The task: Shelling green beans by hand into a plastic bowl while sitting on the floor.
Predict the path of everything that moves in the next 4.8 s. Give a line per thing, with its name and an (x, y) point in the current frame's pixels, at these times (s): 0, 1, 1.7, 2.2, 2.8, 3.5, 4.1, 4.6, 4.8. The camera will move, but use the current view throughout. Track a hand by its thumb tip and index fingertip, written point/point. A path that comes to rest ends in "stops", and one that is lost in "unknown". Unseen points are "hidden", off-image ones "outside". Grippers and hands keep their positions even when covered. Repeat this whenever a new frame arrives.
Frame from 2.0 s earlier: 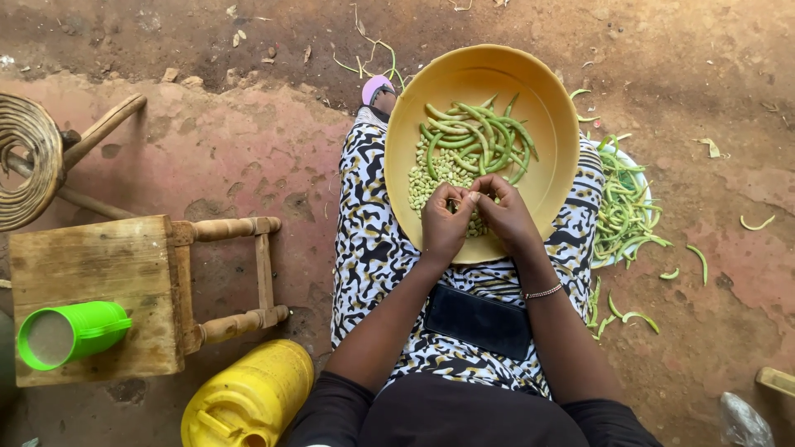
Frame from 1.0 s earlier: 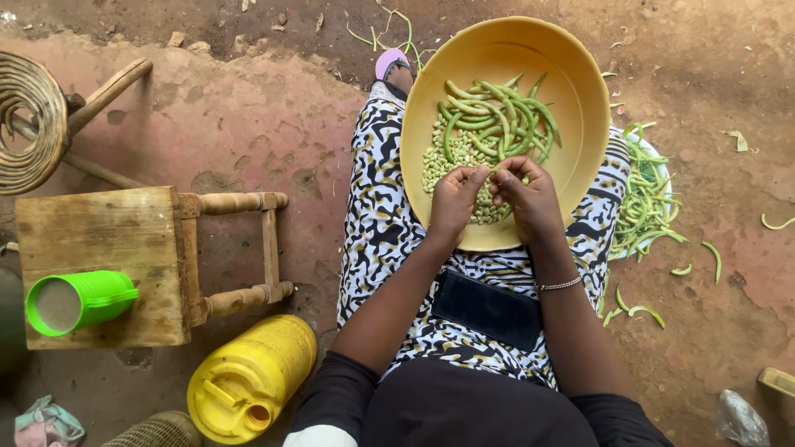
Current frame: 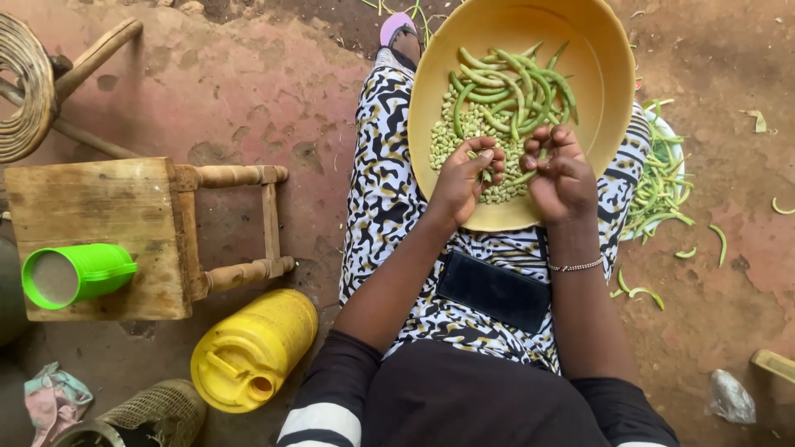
green bean pod: (527, 175) (522, 149) (514, 161) (510, 159) (509, 151) (507, 158) stops
left hand: (490, 151)/(489, 145) (510, 161)/(514, 159) (513, 164)/(511, 181) (501, 155)/(506, 164) (494, 159)/(498, 158) (497, 162)/(501, 168) (491, 158)/(503, 168) (507, 165)/(508, 168) (508, 167)/(508, 166)
right hand: (543, 167)/(561, 136) (518, 148)/(518, 140) (517, 157)/(515, 146) (510, 155)/(511, 145) (504, 158)/(513, 135) (512, 152)/(505, 136) (511, 150)/(505, 140) (516, 148)/(520, 143) (518, 150)/(519, 145)

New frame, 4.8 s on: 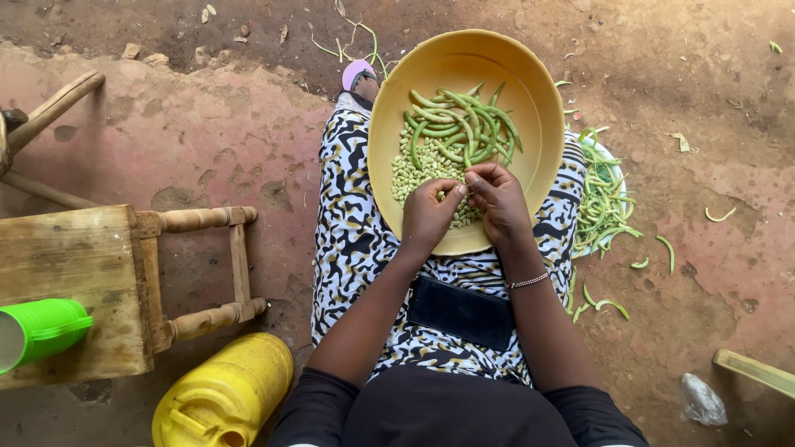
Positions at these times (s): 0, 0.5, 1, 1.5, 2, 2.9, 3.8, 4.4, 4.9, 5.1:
green bean pod: (461, 185) (452, 185) (454, 182) (471, 174) (476, 175) (479, 179) (476, 184) (465, 186) (464, 182) (481, 175)
left hand: (462, 191)/(462, 191) (451, 183)/(455, 185) (453, 182)/(455, 184) (463, 180)/(458, 180) (465, 181)/(470, 194) (460, 180)/(466, 197) (448, 181)/(456, 189) (451, 182)/(442, 174) (466, 190)/(453, 183) (442, 177)/(447, 164)
right hand: (470, 175)/(471, 171) (460, 179)/(465, 171) (462, 177)/(465, 167) (467, 172)/(468, 164) (470, 175)/(468, 175) (466, 176)/(468, 176) (460, 185)/(471, 180) (467, 179)/(479, 180) (463, 182)/(476, 173) (486, 179)/(496, 163)

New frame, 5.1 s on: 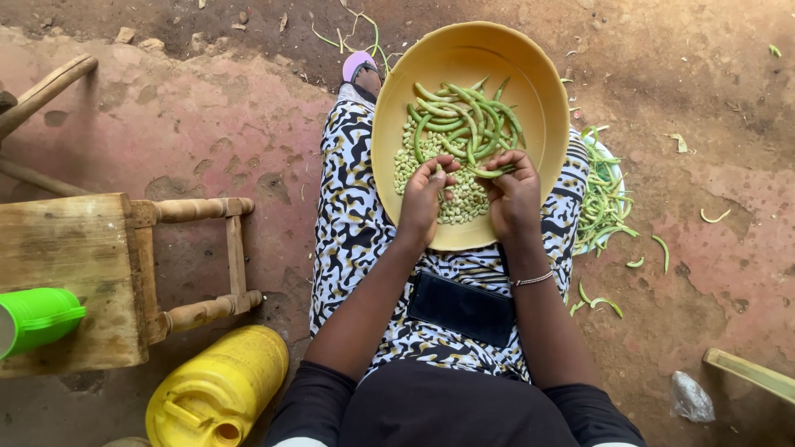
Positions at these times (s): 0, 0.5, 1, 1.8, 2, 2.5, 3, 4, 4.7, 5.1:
green bean pod: (486, 173) (445, 174) (592, 227) hidden hidden hidden hidden hidden hidden hidden
left hand: (446, 173)/(451, 160) (441, 170)/(450, 152) (429, 165)/(443, 156) (429, 172)/(439, 164) (432, 174)/(441, 165) (435, 171)/(444, 164) (435, 169)/(442, 164) (433, 163)/(434, 155) (427, 159)/(431, 154) (431, 159)/(440, 153)
right hand: (490, 176)/(500, 161) (441, 183)/(442, 180) (589, 245)/(587, 232) (451, 214)/(450, 208) (525, 229)/(528, 222) (532, 191)/(527, 182) (501, 121)/(509, 117) (440, 191)/(431, 193) (442, 192)/(442, 193) (450, 182)/(441, 193)

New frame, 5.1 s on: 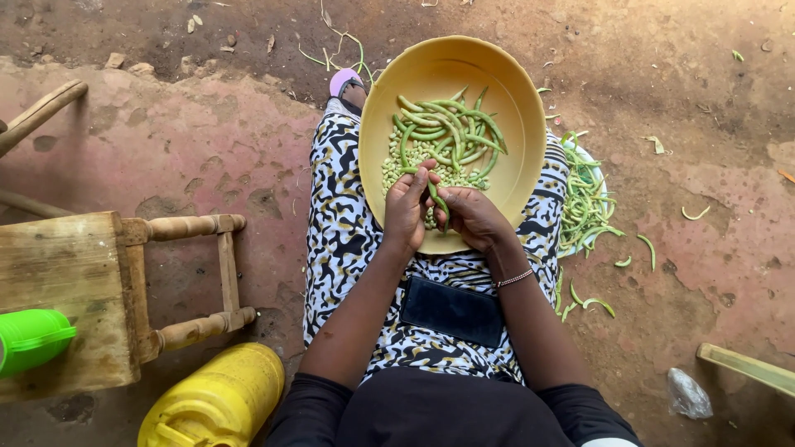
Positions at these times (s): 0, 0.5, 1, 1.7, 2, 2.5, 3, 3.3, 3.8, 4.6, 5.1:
long green bean pod: (434, 191) (441, 185) (433, 180) (442, 183) (447, 182) (445, 181) (441, 182) (440, 186) (438, 179) (451, 184) (452, 186)
left hand: (423, 168)/(430, 162) (441, 176)/(442, 176) (432, 172)/(431, 168) (448, 184)/(437, 176) (450, 184)/(441, 179) (441, 180)/(441, 176) (444, 180)/(438, 176) (450, 186)/(441, 180) (443, 181)/(440, 179) (444, 178)/(444, 177) (441, 177)/(440, 188)
right hand: (442, 189)/(434, 201) (447, 188)/(446, 188) (456, 180)/(452, 181) (458, 179)/(460, 175) (460, 182)/(460, 177) (452, 186)/(452, 179) (472, 172)/(461, 173) (469, 172)/(465, 174) (457, 177)/(451, 174) (453, 188)/(458, 180) (451, 188)/(450, 185)

